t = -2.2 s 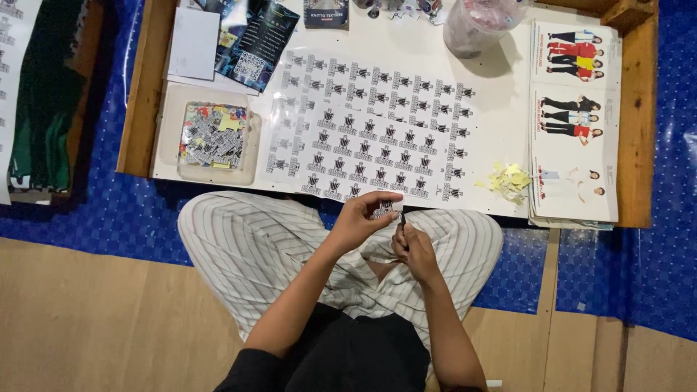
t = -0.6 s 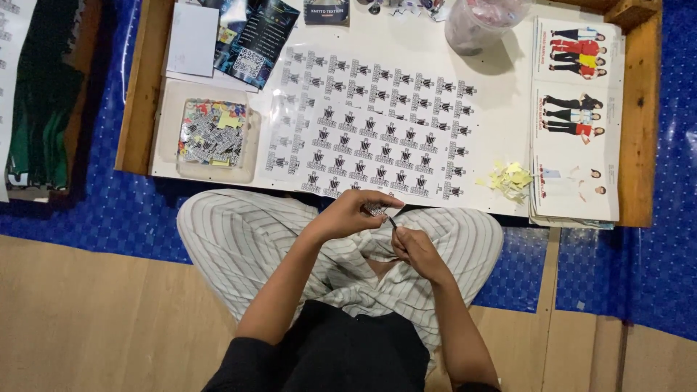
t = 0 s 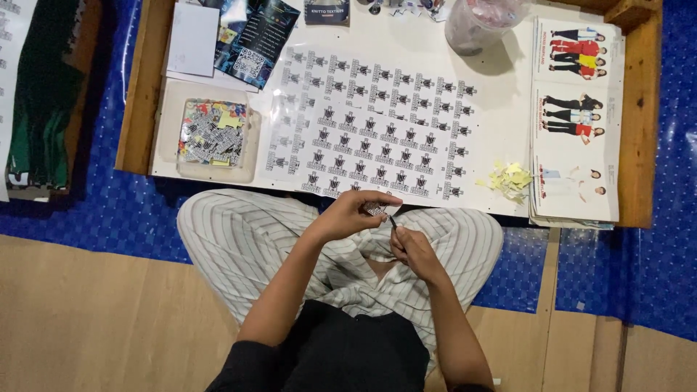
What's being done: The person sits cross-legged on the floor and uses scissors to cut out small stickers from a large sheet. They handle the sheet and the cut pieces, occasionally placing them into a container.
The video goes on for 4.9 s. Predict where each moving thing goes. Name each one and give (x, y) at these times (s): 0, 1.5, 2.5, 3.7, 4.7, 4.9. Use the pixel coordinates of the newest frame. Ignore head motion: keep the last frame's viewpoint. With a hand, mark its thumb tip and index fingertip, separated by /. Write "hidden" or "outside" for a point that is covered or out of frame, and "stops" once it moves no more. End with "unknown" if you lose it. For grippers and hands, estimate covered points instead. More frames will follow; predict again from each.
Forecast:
left hand: (381, 218)/(397, 201) (384, 220)/(392, 201) (389, 219)/(398, 199) (383, 212)/(380, 190) (386, 212)/(374, 201) (385, 213)/(372, 200)

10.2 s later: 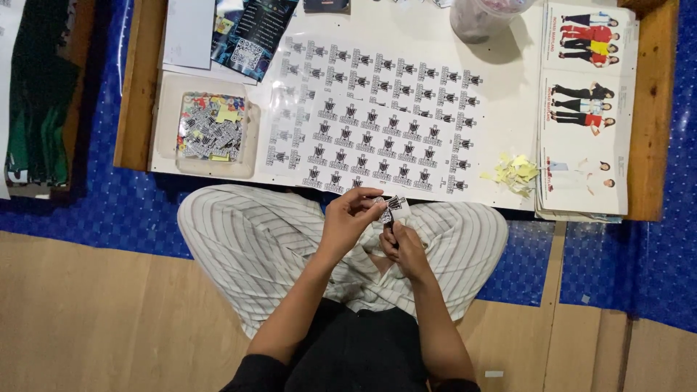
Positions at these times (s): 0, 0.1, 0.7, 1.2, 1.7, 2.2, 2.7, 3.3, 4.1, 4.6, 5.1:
right hand: (400, 218)/(394, 243) (402, 217)/(395, 242) (402, 213)/(394, 238) (410, 213)/(400, 238) (412, 210)/(401, 237) (407, 210)/(399, 236) (403, 210)/(397, 236) (402, 210)/(396, 235) (400, 213)/(397, 234) stops

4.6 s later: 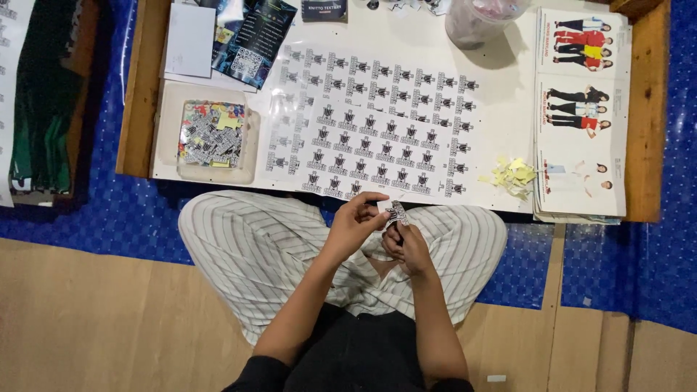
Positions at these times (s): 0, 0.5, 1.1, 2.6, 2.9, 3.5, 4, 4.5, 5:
small black scissors: (395, 230) (394, 227) (415, 209) hidden (401, 203) (412, 203) (406, 205) (380, 227) (385, 233)
small black-and-white sticker piece: (394, 212) (393, 213) (388, 220) (354, 198) (370, 213) (377, 211) (375, 213) (370, 210) (378, 213)
left hand: (388, 216)/(387, 200) (386, 213)/(386, 200) (382, 218)/(378, 202) (358, 207)/(355, 186) (373, 221)/(375, 198) (376, 227)/(373, 196) (370, 211)/(371, 199) (366, 201)/(365, 191) (376, 210)/(370, 200)
right hand: (400, 218)/(401, 240) (396, 218)/(396, 239) (426, 203)/(402, 213) (475, 182)/(471, 188) (380, 213)/(384, 211) (393, 203)/(393, 205) (402, 207)/(389, 213) (386, 218)/(372, 235) (391, 219)/(382, 240)

